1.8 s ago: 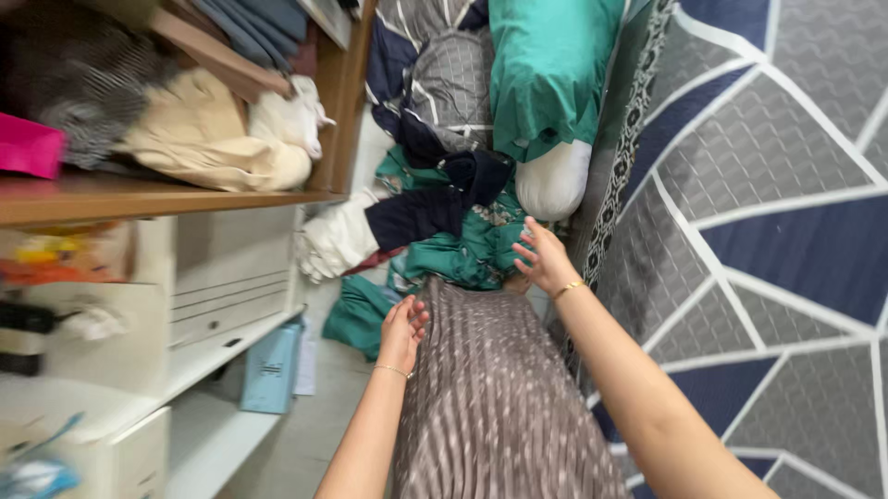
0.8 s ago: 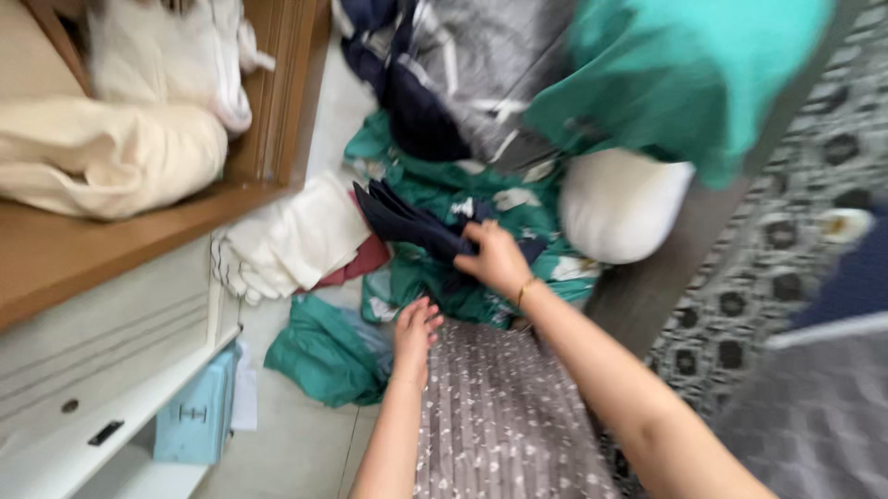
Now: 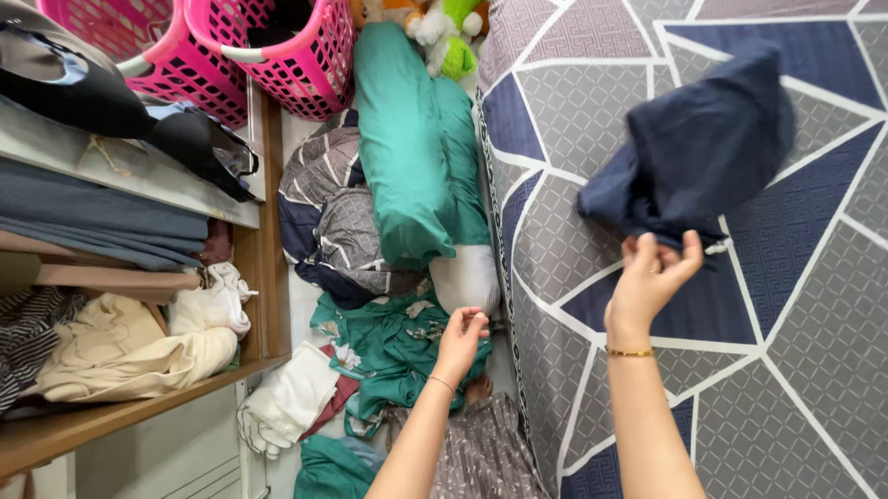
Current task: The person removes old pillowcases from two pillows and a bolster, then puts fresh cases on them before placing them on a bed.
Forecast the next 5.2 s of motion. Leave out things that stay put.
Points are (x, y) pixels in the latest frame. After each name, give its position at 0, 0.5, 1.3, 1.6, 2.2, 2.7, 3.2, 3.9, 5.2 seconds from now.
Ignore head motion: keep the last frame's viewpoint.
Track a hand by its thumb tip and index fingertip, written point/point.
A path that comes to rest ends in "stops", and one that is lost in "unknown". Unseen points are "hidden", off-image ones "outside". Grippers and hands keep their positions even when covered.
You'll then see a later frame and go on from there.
navy bolster case: (645, 194) (722, 152) stops
navy pillowcase: (721, 125) (855, 70) stops
white bolster: (465, 277) (465, 277) (465, 277) (465, 277) (465, 277) (509, 265) (527, 294) outside (710, 287)
green bolster case: (461, 166) (461, 166) (461, 166) (461, 166) (461, 166) (461, 166) (482, 168) (475, 288) (515, 382)
bolster in green cover: (402, 146) (402, 146) (415, 128) (395, 147) (333, 166) stops
left hand: (479, 316)/(479, 312) (417, 320)/(419, 318) (379, 301)/(385, 301) (378, 297)/(353, 278) (373, 311)/(363, 281) (405, 307)/(409, 297) (458, 276)/(442, 242) (481, 255)/(468, 255) (554, 339)/(535, 346)
right hand: (649, 237)/(680, 231) (463, 270)/(463, 264) (437, 218)/(478, 211) (396, 221)/(405, 221) (444, 269)/(453, 272) (500, 252)/(520, 249) (494, 277)/(502, 261) outside (672, 345)/(666, 336)

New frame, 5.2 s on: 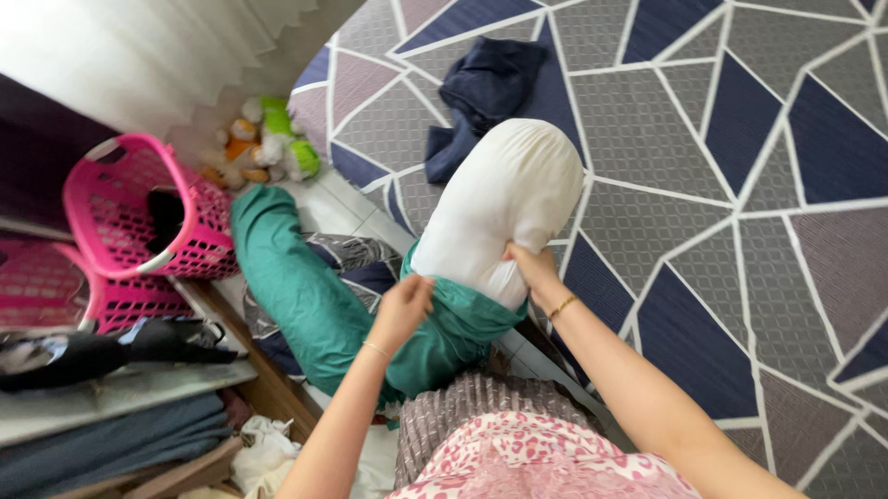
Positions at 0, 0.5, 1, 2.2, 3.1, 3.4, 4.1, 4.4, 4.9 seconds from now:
white bolster: (497, 215) (428, 215) (518, 166) (623, 260) (536, 270) (514, 212) (562, 226) (579, 228) (621, 219)
green bolster case: (451, 333) (457, 350) (501, 332) (471, 327) (427, 330) (362, 308) (396, 298) (404, 294) (460, 292)
left hand: (429, 283)/(430, 296) (406, 270)/(414, 272) (434, 304)/(425, 296) (434, 281)/(429, 272) (422, 299)/(413, 308) (326, 287)/(321, 299) (438, 301)/(425, 310) (453, 293)/(444, 313) (422, 268)/(409, 281)
right hand: (506, 254)/(509, 254) (470, 257)/(463, 238) (552, 149)/(562, 140) (596, 244)/(603, 223) (460, 300)/(489, 305) (496, 228)/(521, 241) (488, 317)/(464, 255) (482, 314)/(462, 262) (535, 273)/(530, 267)

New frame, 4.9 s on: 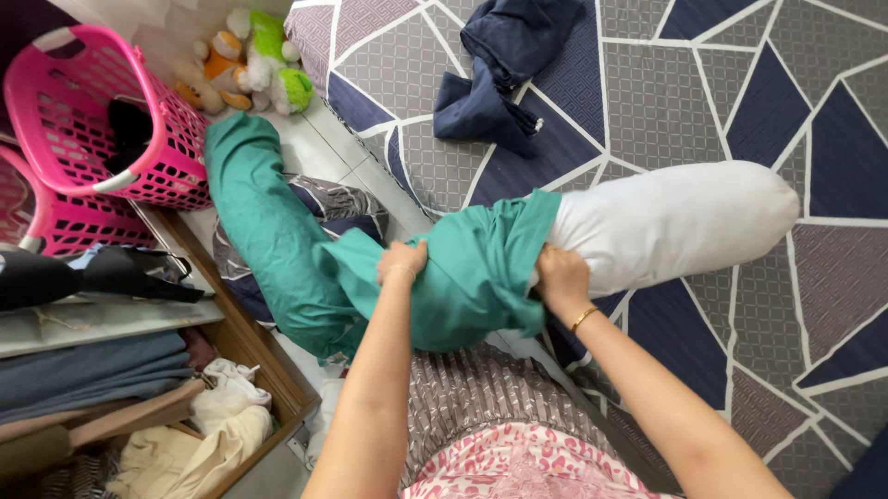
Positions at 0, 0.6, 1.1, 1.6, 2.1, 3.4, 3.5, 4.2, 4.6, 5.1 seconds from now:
navy bolster case: (481, 114) (481, 114) (481, 114) (481, 114) (481, 114) (481, 114) (481, 114) (481, 114) (591, 145) (645, 191)
white bolster: (652, 229) (674, 223) (627, 249) (647, 236) (611, 242) (651, 256) (659, 246) (771, 280) (878, 272) (818, 313)
green bolster case: (458, 270) (449, 241) (408, 222) (411, 234) (403, 247) (397, 291) (408, 291) stops
left hand: (424, 241)/(406, 251) (278, 269)/(272, 283) (411, 286)/(363, 230) (299, 287)/(295, 289) (396, 217)/(376, 211) (346, 285)/(329, 281) (366, 274)/(344, 270) (569, 207)/(544, 185) (597, 158)/(601, 157) (578, 210)/(570, 205)
right hand: (546, 267)/(543, 260) (600, 220)/(593, 215) (545, 237)/(551, 232) (587, 219)/(593, 218) (528, 280)/(533, 265) (649, 249)/(663, 252) (662, 246)/(671, 248) (709, 274)/(714, 257) (654, 240)/(658, 227) (625, 232)/(624, 233)

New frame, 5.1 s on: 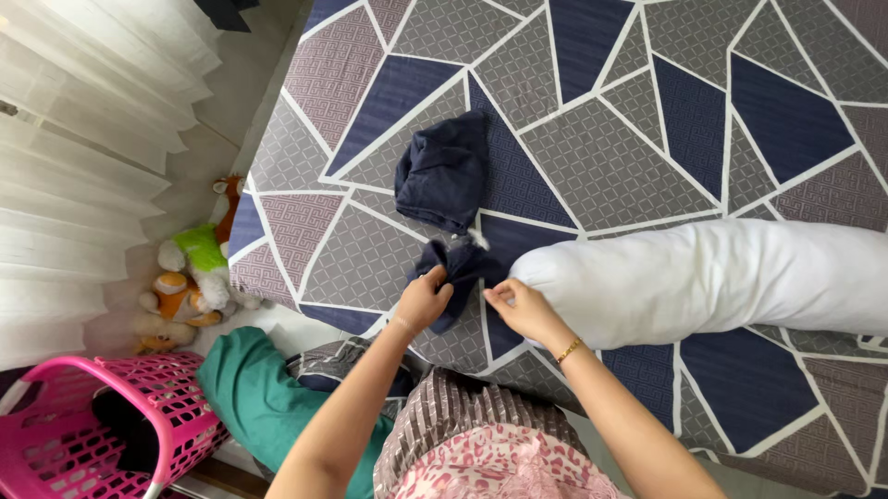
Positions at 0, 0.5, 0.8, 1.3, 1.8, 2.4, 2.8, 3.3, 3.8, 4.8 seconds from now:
navy bolster case: (451, 273) (378, 270) (396, 298) (401, 287) (386, 299) (228, 219) (305, 239) (342, 242) (302, 252) (303, 249)
white bolster: (708, 281) (708, 281) (708, 281) (708, 281) (708, 281) (708, 281) (708, 281) (661, 325) (556, 328) (533, 342)
left hand: (449, 286)/(443, 283) (399, 296)/(369, 281) (390, 274)/(381, 274) (418, 310)/(405, 312) (319, 291)/(335, 291) (246, 293)/(232, 298) (318, 270)/(310, 266) (459, 282)/(451, 287) (385, 315)/(386, 287) (418, 309)/(418, 299)
right hand: (488, 294)/(494, 291) (408, 277)/(411, 248) (412, 267)/(418, 256) (439, 271)/(430, 275) (454, 279)/(441, 267) (310, 230)/(321, 201) (419, 220)/(423, 187) (527, 370)/(500, 308) (440, 278)/(417, 216) (402, 321)/(402, 289)

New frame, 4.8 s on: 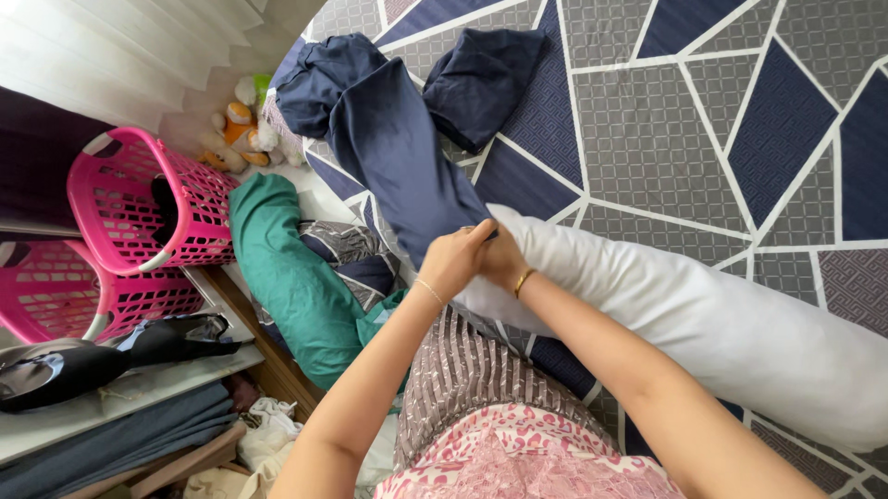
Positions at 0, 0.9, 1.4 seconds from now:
navy bolster case: (386, 146) (358, 142) (374, 126)
white bolster: (673, 316) (656, 294) (639, 271)
left hand: (485, 242)/(487, 231) (457, 237)/(463, 230) (447, 233)/(442, 216)
right hand: (459, 250)/(466, 218) (478, 220)/(490, 189) (504, 181)/(504, 166)

